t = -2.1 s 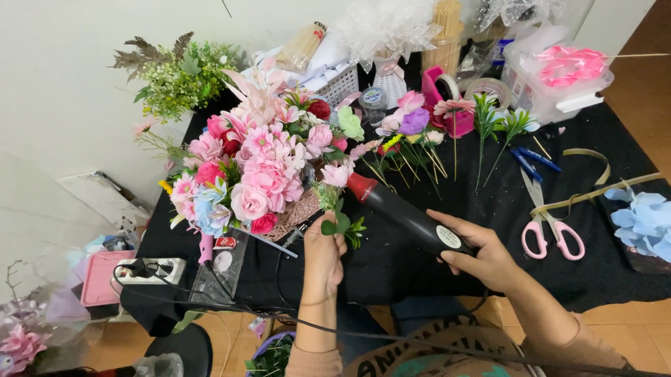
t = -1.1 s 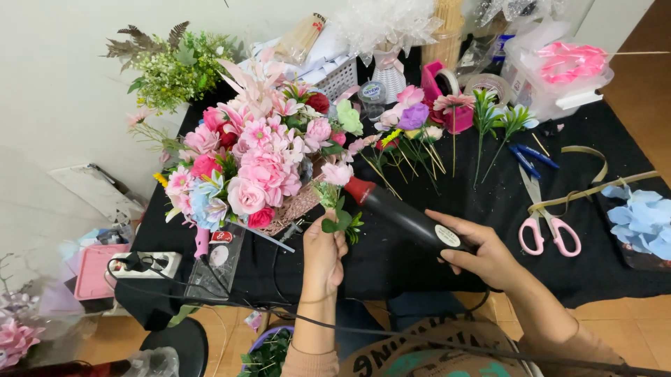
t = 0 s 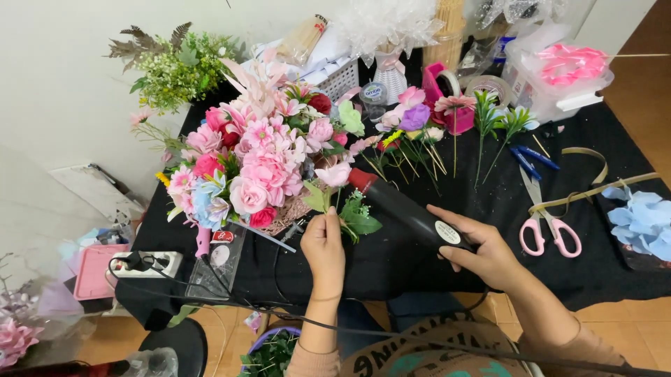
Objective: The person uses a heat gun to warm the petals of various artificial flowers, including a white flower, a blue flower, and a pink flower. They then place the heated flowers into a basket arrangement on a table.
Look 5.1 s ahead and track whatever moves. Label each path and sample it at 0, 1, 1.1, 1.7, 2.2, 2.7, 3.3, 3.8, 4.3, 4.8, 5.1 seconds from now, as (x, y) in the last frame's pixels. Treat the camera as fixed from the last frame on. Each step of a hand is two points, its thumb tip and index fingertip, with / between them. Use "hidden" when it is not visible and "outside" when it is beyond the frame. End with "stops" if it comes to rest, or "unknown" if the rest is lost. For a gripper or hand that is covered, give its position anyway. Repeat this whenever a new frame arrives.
black heat gun with red nozzle: (412, 215) (417, 205) (427, 201) (410, 224) (412, 222) (410, 233) (424, 232) (434, 214) (433, 266) (436, 229) (434, 220)
pale pink flower with leafy stem: (334, 192) (334, 197) (331, 196) (334, 201) (333, 206) (326, 202) (321, 204) (337, 223) (335, 233) (348, 240) (345, 243)
left hand: (331, 212)/(340, 228) (332, 213)/(336, 231) (327, 213)/(335, 228) (332, 219)/(340, 235) (331, 225)/(337, 243) (330, 224)/(333, 236) (315, 228)/(333, 241) (324, 238)/(332, 244) (322, 247)/(323, 232) (310, 250)/(332, 237) (319, 250)/(331, 239)
right hand: (441, 248)/(431, 206) (448, 241)/(441, 203) (459, 241)/(453, 202) (446, 257)/(432, 218) (447, 257)/(434, 216) (451, 267)/(437, 228) (463, 270)/(450, 227) (472, 261)/(464, 214) (483, 294)/(458, 254) (486, 261)/(460, 218) (487, 251)/(459, 209)

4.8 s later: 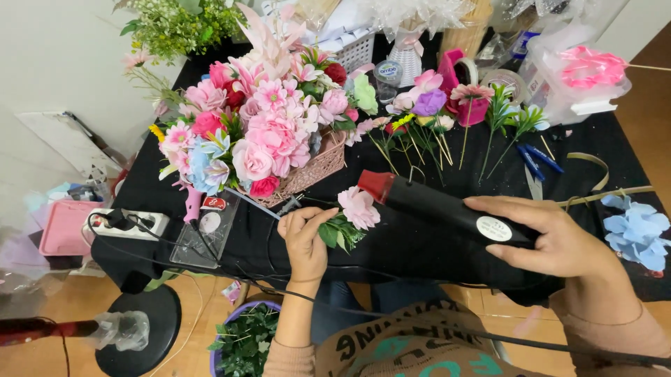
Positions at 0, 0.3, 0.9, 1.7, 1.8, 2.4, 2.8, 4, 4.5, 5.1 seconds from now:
black heat gun with red nozzle: (446, 213) (445, 204) (436, 215) (458, 232) (461, 231) (444, 202) (449, 209) (454, 232) (446, 238) (454, 191)
pale pink flower with leafy stem: (351, 216) (348, 219) (350, 225) (345, 212) (346, 212) (355, 223) (353, 222) (351, 212) (354, 210) (335, 185)
left hand: (311, 222)/(336, 211) (321, 223)/(334, 214) (332, 226)/(341, 220) (331, 220)/(335, 210) (329, 218)/(336, 209) (335, 223)/(346, 218) (339, 227)/(347, 222) (334, 225)/(342, 210) (331, 225)/(341, 209) (332, 211)/(332, 212)
right hand: (492, 248)/(472, 204) (494, 239)/(473, 195) (483, 245)/(458, 203) (512, 260)/(484, 219) (517, 260)/(488, 217) (494, 236)/(469, 193) (499, 239)/(473, 197) (507, 260)/(478, 220) (499, 261)/(466, 225) (498, 237)/(484, 189)

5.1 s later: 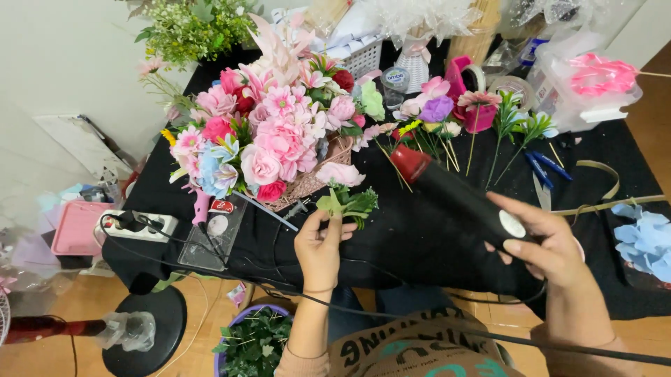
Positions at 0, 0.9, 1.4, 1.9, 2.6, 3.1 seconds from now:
black heat gun with red nozzle: (461, 198) (415, 223) (411, 217) (423, 216) (419, 207) (437, 225)
left hand: (338, 216)/(339, 217) (349, 216)/(348, 215) (343, 213)/(344, 214) (335, 205)/(335, 206) (348, 217)/(353, 202) (348, 224)/(351, 213)
right hand: (505, 245)/(491, 196) (451, 264)/(443, 222) (446, 259)/(440, 217) (455, 259)/(452, 216) (448, 249)/(446, 209) (486, 267)/(454, 223)

